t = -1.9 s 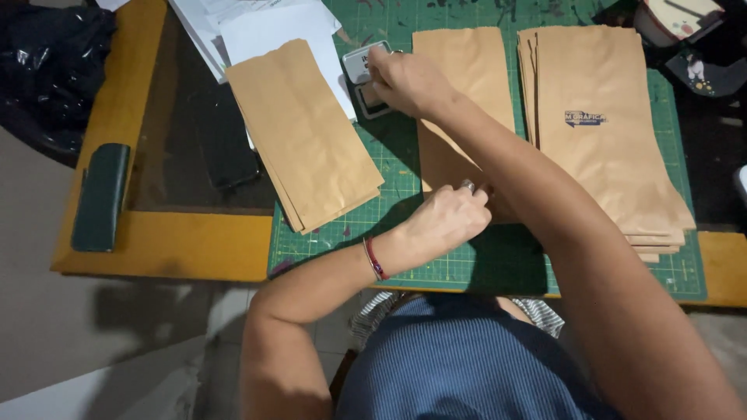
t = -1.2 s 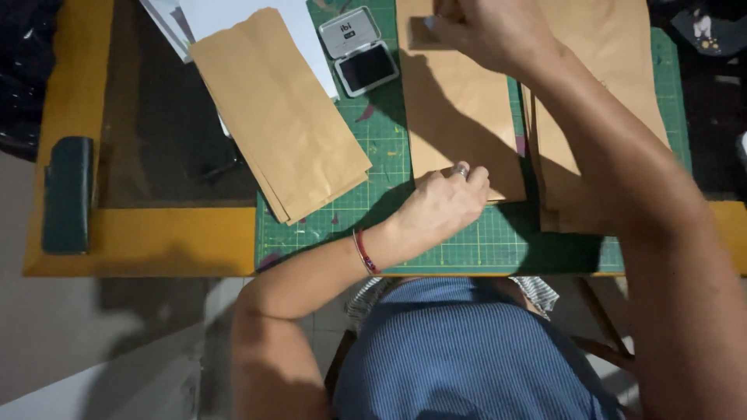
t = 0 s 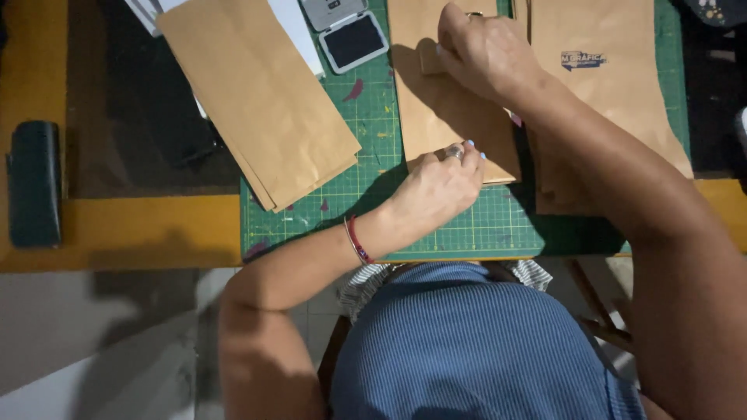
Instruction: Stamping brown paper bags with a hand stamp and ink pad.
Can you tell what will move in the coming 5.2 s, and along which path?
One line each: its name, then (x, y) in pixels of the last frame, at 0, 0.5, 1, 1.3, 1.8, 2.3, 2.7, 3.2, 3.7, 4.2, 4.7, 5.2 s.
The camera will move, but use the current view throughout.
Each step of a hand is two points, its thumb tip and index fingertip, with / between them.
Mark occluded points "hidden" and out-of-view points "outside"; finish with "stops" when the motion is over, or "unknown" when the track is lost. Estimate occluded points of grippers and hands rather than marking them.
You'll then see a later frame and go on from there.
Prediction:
wooden hand stamp: (437, 55) (433, 54) (568, 91) (673, 120) (735, 149) (603, 102) (352, 46) (335, 45) (338, 45) (339, 48) stops
brown paper bag: (449, 79) (449, 79) (451, 79) (456, 65) (573, 74) (592, 77) stops
left hand: (455, 166)/(469, 151) (455, 164)/(469, 151) (452, 165)/(455, 171) (463, 151)/(482, 122) (570, 162)/(611, 139) (549, 186)/(585, 172) (470, 196)/(470, 160) (445, 165)/(444, 184) (447, 169)/(461, 156) (458, 167)/(450, 189) (445, 165)/(442, 191) (446, 171)/(445, 193)

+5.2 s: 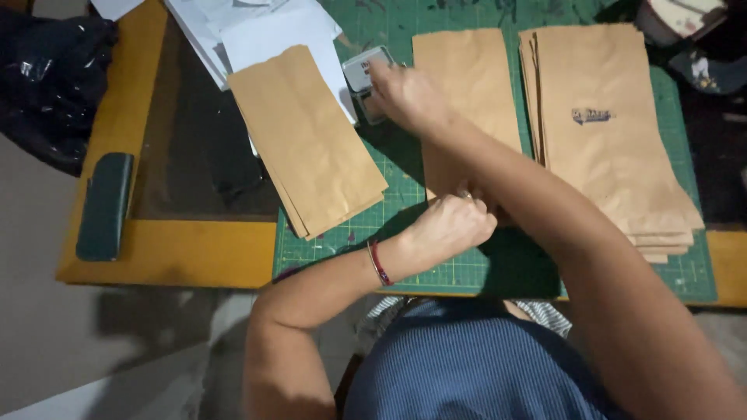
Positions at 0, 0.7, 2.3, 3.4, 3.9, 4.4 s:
wooden hand stamp: (376, 102) (378, 101) hidden (462, 108) stops
left hand: (469, 208)/(468, 228) (469, 207)/(465, 230) (475, 203)/(483, 206) (476, 202)/(488, 198) stops

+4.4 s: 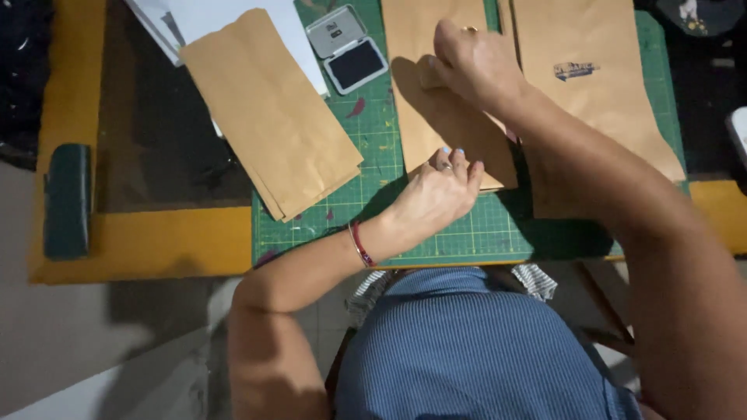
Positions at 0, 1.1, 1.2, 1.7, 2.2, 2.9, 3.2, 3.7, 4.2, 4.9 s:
wooden hand stamp: (434, 71) (739, 172) (729, 176) (698, 170) (681, 172) (509, 126) (366, 74) (340, 68) stops
brown paper bag: (446, 91) (552, 78) (557, 83) (559, 88) (561, 89) (558, 78) (562, 86) stops
left hand: (456, 171)/(468, 164) (561, 166)/(591, 138) (574, 165)/(605, 146) (583, 162)/(600, 166) (595, 178)/(584, 180) (580, 190)/(559, 203) (499, 196)/(503, 147) (476, 187)/(460, 166) (464, 183)/(449, 185) (456, 179)/(452, 199)
right hand: (432, 53)/(447, 46) outside/(743, 204) outside/(736, 199) (729, 160)/(737, 171) (710, 162)/(725, 172) (516, 117)/(544, 108) (375, 61)/(382, 50) (341, 52)/(345, 41) stops

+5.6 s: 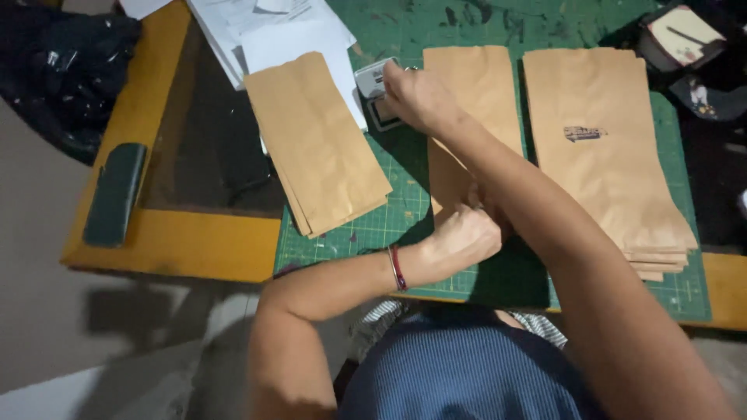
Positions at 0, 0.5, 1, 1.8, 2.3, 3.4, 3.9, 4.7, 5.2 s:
wooden hand stamp: (386, 107) (389, 102) (389, 104) (389, 106) (387, 105) (389, 107) (388, 107) (412, 85) (488, 106)
left hand: (474, 221)/(475, 231) (479, 222)/(478, 233) (479, 226)/(478, 237) (483, 216)/(482, 218) (477, 225)/(479, 232) (479, 223)/(481, 221) (476, 221)/(476, 232) (480, 219)/(475, 226) (492, 220)/(510, 200)
right hand: (387, 92)/(393, 81) (389, 92)/(394, 81) (391, 92)/(395, 83) (392, 94)/(395, 84) (392, 90)/(395, 82) (393, 92)/(396, 84) (391, 89)/(396, 82) (403, 77)/(425, 68) (487, 97)/(503, 102)

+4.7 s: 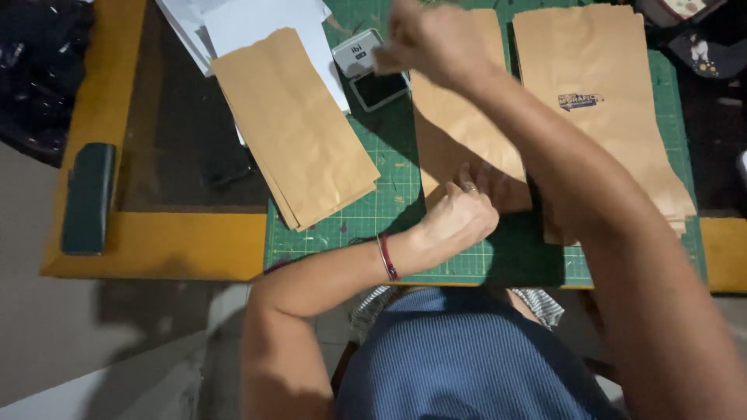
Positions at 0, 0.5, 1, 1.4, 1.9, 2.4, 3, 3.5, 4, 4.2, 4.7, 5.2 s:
wooden hand stamp: (391, 58) (473, 76) (453, 99) (453, 94) (452, 94) (543, 123) (694, 171) (670, 182) (667, 184) stops
brown paper bag: (465, 112) (465, 112) (465, 112) (465, 112) (465, 112) (476, 106) (487, 98) (492, 102) (480, 104) (473, 103) (468, 99) (476, 105)
left hand: (470, 197)/(465, 204) (482, 197)/(499, 175) (481, 197)/(499, 177) (488, 197)/(500, 175) (487, 194)/(498, 176) (481, 191)/(485, 190) (461, 164)/(488, 137) (485, 192)/(477, 160) (473, 198)/(477, 171) (478, 198)/(474, 176) (461, 179)/(460, 186) (474, 189)/(448, 198)
right hand: (380, 50)/(404, 39) (471, 66)/(489, 70) (459, 84)/(470, 79) stops

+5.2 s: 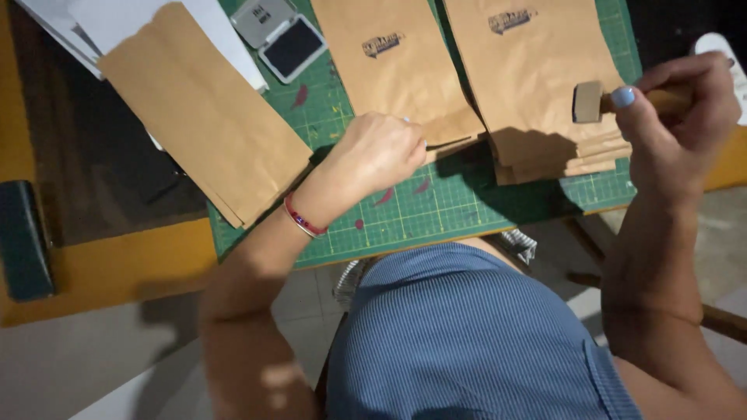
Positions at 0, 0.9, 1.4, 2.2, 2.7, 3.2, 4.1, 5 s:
wooden hand stamp: (614, 102) (745, 95) (666, 83) (291, 43) (282, 55) (279, 49) (281, 48) (276, 42)
brown paper bag: (390, 51) (516, 21) (525, 20) stops
brown paper bag: hidden (382, 58) (384, 48) (388, 63) (387, 27) stops
left hand: (420, 144)/(395, 159) (516, 110)/(550, 90) (475, 145)/(456, 123) (466, 157)/(469, 115) (466, 152)/(482, 114) (434, 145)/(414, 163) (418, 141)/(415, 164) (418, 147)/(416, 165)
right hand: (621, 84)/(649, 85) outside/(738, 117) (698, 74)/(710, 65) (286, 21)/(295, 17) (274, 17)/(277, 13) (272, 25)/(273, 15) (272, 28)/(274, 9) (271, 21)/(274, 12)

